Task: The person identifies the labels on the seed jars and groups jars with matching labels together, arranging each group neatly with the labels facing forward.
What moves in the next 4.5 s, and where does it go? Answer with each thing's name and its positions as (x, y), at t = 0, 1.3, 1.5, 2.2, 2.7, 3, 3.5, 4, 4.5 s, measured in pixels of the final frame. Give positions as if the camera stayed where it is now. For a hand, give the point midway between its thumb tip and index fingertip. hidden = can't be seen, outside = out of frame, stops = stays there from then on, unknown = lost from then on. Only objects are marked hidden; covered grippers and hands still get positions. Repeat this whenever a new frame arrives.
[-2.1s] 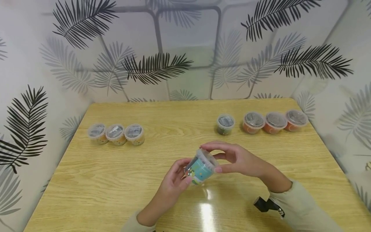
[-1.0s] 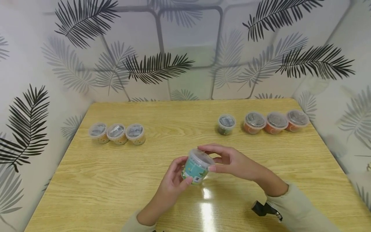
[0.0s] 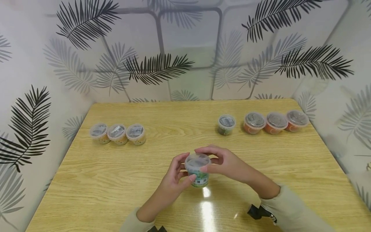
seed jar with teal label: (198, 169) (194, 157) (193, 152) (192, 136) (188, 133) stops
left hand: (192, 161) (189, 153) (188, 147) (189, 132) (187, 129) (186, 128) (186, 127) (184, 126) (178, 137)
right hand: (199, 156) (200, 148) (199, 144) (197, 129) (193, 128) (192, 126) (192, 126) (198, 121) (220, 119)

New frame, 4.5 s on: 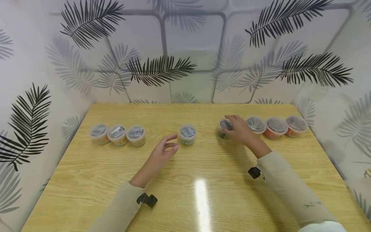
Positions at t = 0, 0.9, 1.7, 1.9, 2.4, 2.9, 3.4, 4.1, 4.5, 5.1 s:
seed jar with teal label: (225, 128) (206, 155) (200, 166) (201, 166) (203, 169) (201, 170) stops
left hand: (179, 139) (190, 158) (193, 165) (194, 165) (193, 167) (194, 168) (189, 166) (193, 168) stops
right hand: (221, 122) (208, 145) (207, 153) (208, 155) (211, 159) stops

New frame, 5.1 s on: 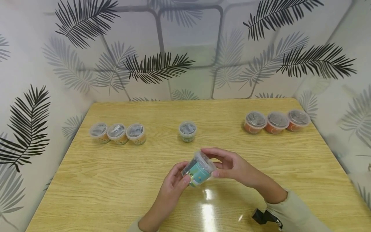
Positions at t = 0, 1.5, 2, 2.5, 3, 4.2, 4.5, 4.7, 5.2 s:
seed jar with teal label: (199, 169) (202, 170) (199, 171) (196, 168) (200, 167) (211, 141) (213, 139) (213, 137) (210, 135)
left hand: (191, 165) (195, 167) (194, 167) (191, 163) (190, 160) (207, 136) (210, 134) (210, 132) (210, 130)
right hand: (207, 157) (208, 158) (205, 160) (204, 157) (204, 157) (214, 136) (215, 134) (215, 133) (211, 130)

